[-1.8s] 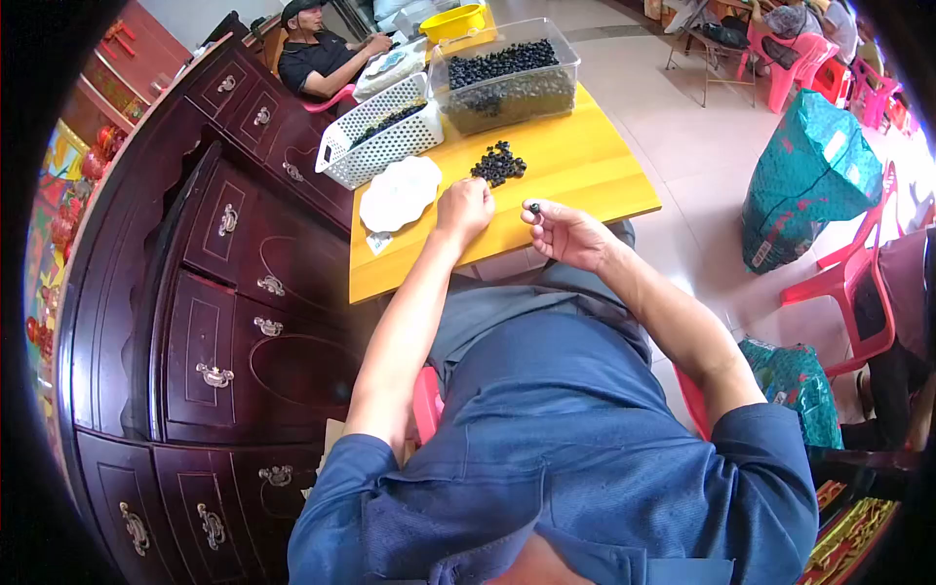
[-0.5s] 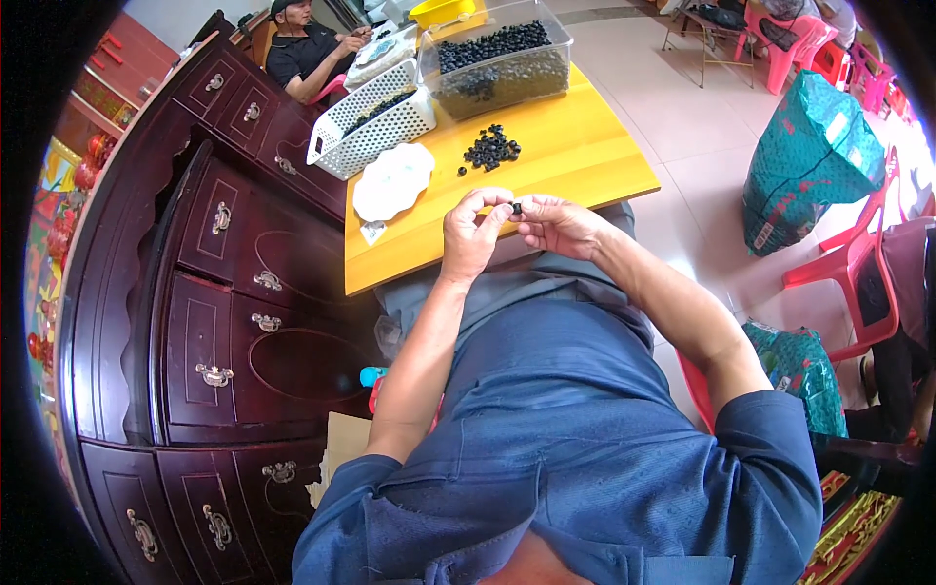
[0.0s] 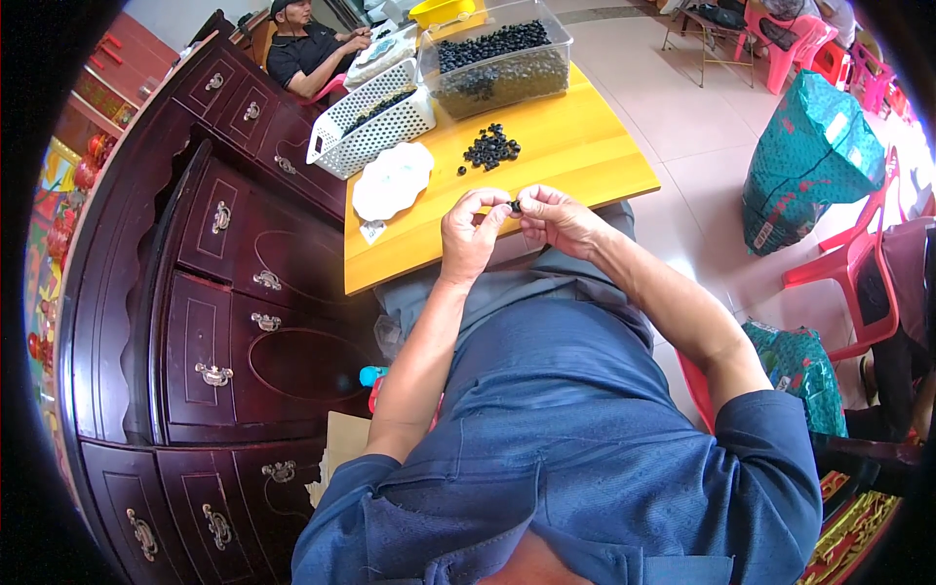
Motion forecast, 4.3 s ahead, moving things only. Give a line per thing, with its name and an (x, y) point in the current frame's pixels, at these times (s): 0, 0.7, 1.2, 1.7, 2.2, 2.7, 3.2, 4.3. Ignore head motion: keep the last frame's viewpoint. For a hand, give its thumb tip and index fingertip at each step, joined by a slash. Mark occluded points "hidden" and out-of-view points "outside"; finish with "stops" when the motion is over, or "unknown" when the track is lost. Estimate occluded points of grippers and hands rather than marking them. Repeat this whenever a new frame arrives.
left hand: (507, 207)/(505, 203) (508, 209)/(505, 203) (520, 220)/(521, 207) (519, 218)/(519, 210) (517, 218)/(518, 211) (445, 199)/(446, 193) (402, 164)/(406, 158) (459, 186)/(466, 184)
right hand: (525, 200)/(522, 202) (526, 197)/(524, 198) (525, 203)/(532, 205) (524, 204)/(530, 205) (522, 203)/(530, 206) (514, 222)/(515, 233) (443, 232)/(448, 208) (386, 389)/(357, 338)

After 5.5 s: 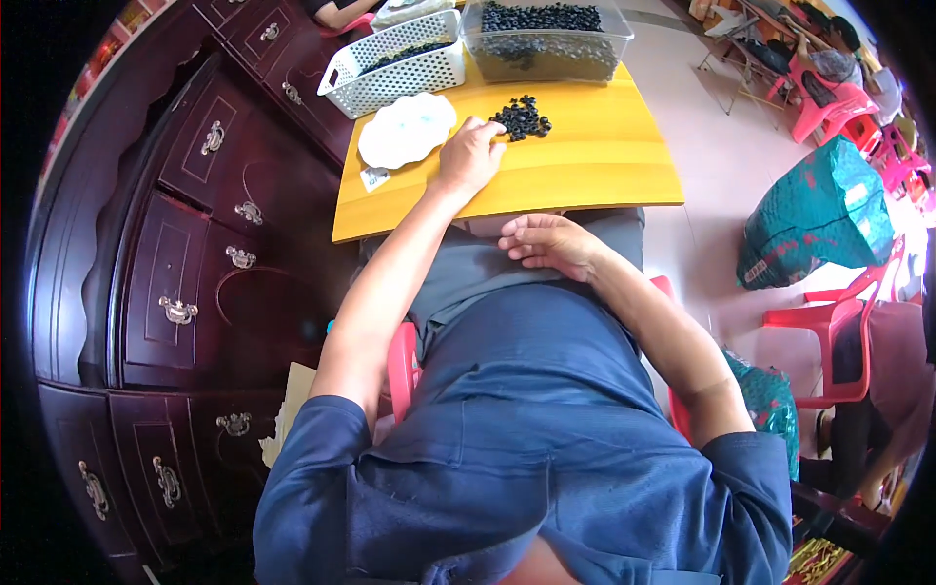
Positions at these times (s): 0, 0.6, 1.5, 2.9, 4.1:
left hand: (502, 145)/(501, 131) (513, 141)/(507, 141) (486, 142)/(481, 144) (426, 144)/(420, 140) (384, 143)/(380, 140)
right hand: (516, 229)/(506, 232) (517, 225)/(507, 225) (510, 224)/(501, 225) (540, 195)/(534, 199) (539, 190)/(531, 192)

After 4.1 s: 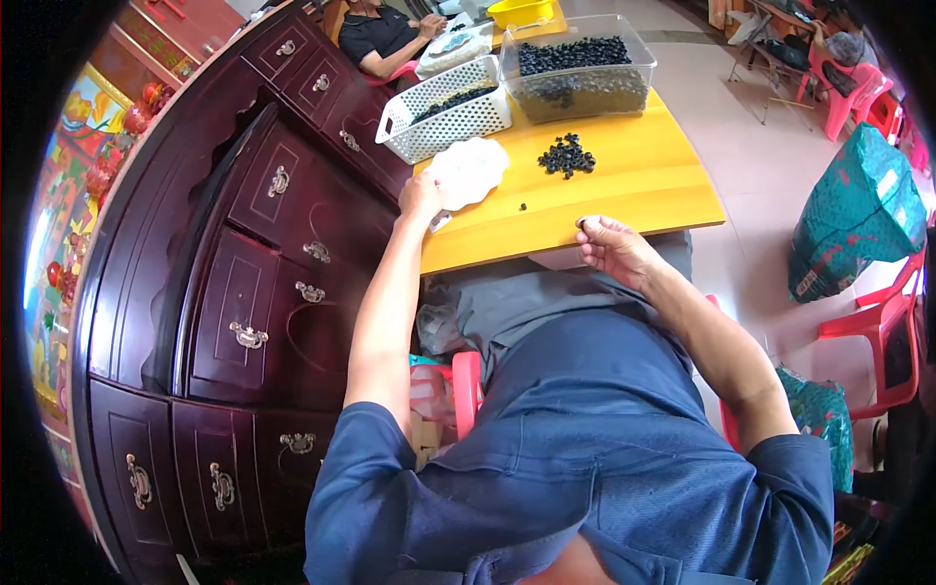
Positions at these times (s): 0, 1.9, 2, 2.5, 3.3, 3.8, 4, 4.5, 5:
left hand: (443, 186)/(439, 183) (465, 183)/(462, 183) (464, 181)/(462, 182) (459, 176)/(459, 173) (565, 190)/(562, 186) (557, 192)/(556, 188) (561, 192)/(560, 186) (560, 190)/(555, 186) (550, 185)/(546, 186)

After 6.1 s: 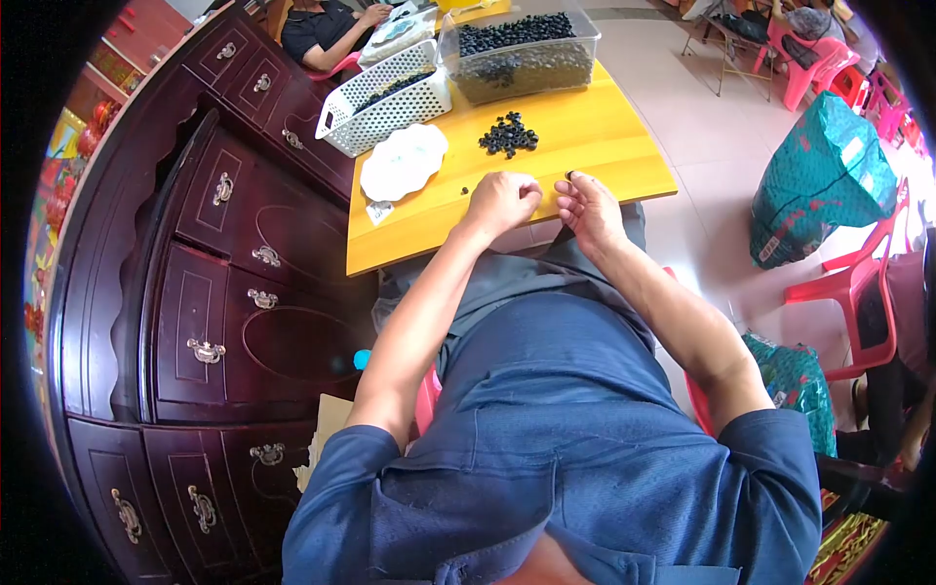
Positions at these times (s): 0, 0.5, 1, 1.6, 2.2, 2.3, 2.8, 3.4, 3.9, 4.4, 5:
small black plastic cap: (569, 175) (564, 178) (561, 179) (557, 181) (535, 200) (533, 204) (528, 159) (571, 151) hidden hidden hidden
left hand: (534, 193)/(536, 188) (498, 197)/(498, 183) (459, 185)/(460, 181) (443, 189)/(444, 179) (479, 193)/(482, 188) (493, 204)/(495, 198) (482, 198)/(482, 193) (475, 200)/(475, 197) stops

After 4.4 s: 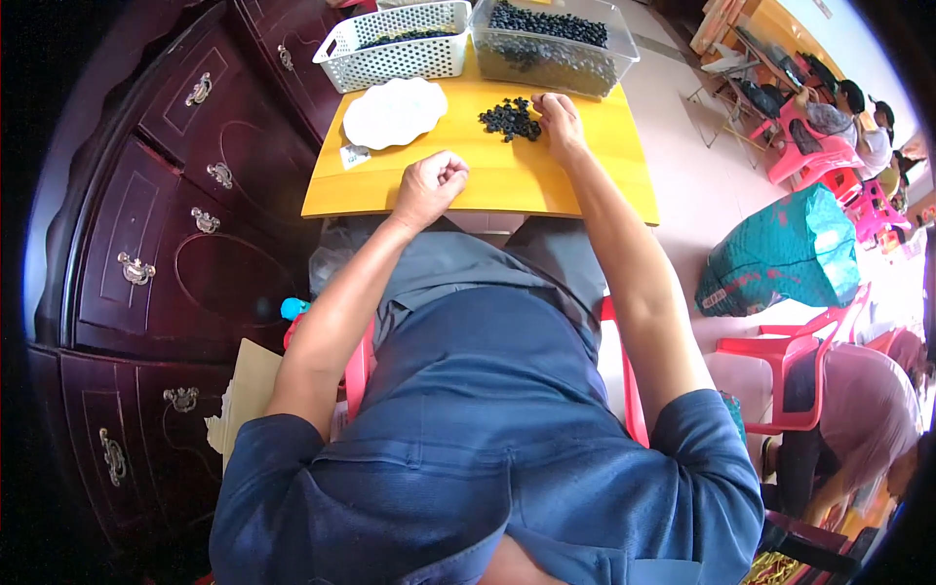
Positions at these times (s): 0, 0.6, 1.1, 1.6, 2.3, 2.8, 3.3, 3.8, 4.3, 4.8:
small black plastic cap: hidden hidden (566, 73) (551, 77) (512, 150) (507, 151) (518, 152) (529, 153) stops
left hand: (463, 174)/(462, 172) (466, 175)/(465, 174) (462, 187)/(463, 184) (465, 189)/(466, 185) (488, 147)/(481, 143) (500, 150)/(498, 140) (517, 160)/(518, 139) (520, 160)/(521, 135) (482, 138)/(483, 127) (481, 132)/(480, 124)
right hand: (546, 94)/(538, 95) (561, 81)/(560, 84) (567, 72)/(563, 74) (557, 75)/(552, 77) (519, 144)/(510, 151) (512, 153)/(501, 160) (522, 153)/(509, 159) (541, 145)/(525, 149) stops

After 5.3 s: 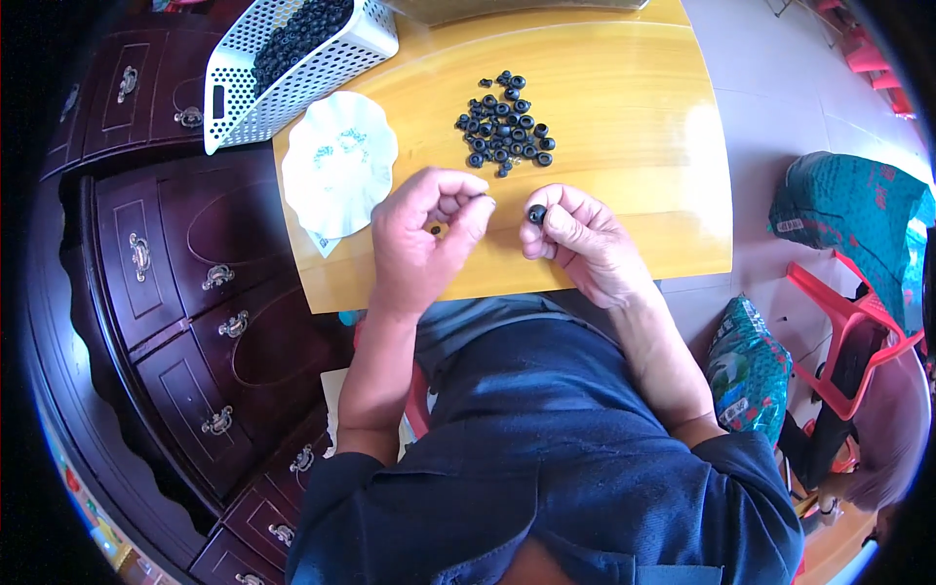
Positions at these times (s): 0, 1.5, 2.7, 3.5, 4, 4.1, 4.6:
small black plastic cap: (537, 214) (517, 266) hidden hidden hidden hidden hidden
tiny metal spring: hidden hidden hidden hidden (472, 170) (434, 185) (472, 244)
left hand: (480, 199)/(473, 194) (523, 284)/(518, 256) (409, 111)/(407, 90) (512, 174)/(514, 164) (472, 174)/(468, 169) (433, 185)/(430, 181) (468, 248)/(465, 242)
right hand: (552, 210)/(533, 207) (527, 254)/(517, 265) (522, 239)/(509, 249) (504, 265)/(502, 275) (514, 250)/(508, 261) (519, 243)/(512, 252) (567, 173)/(570, 160)

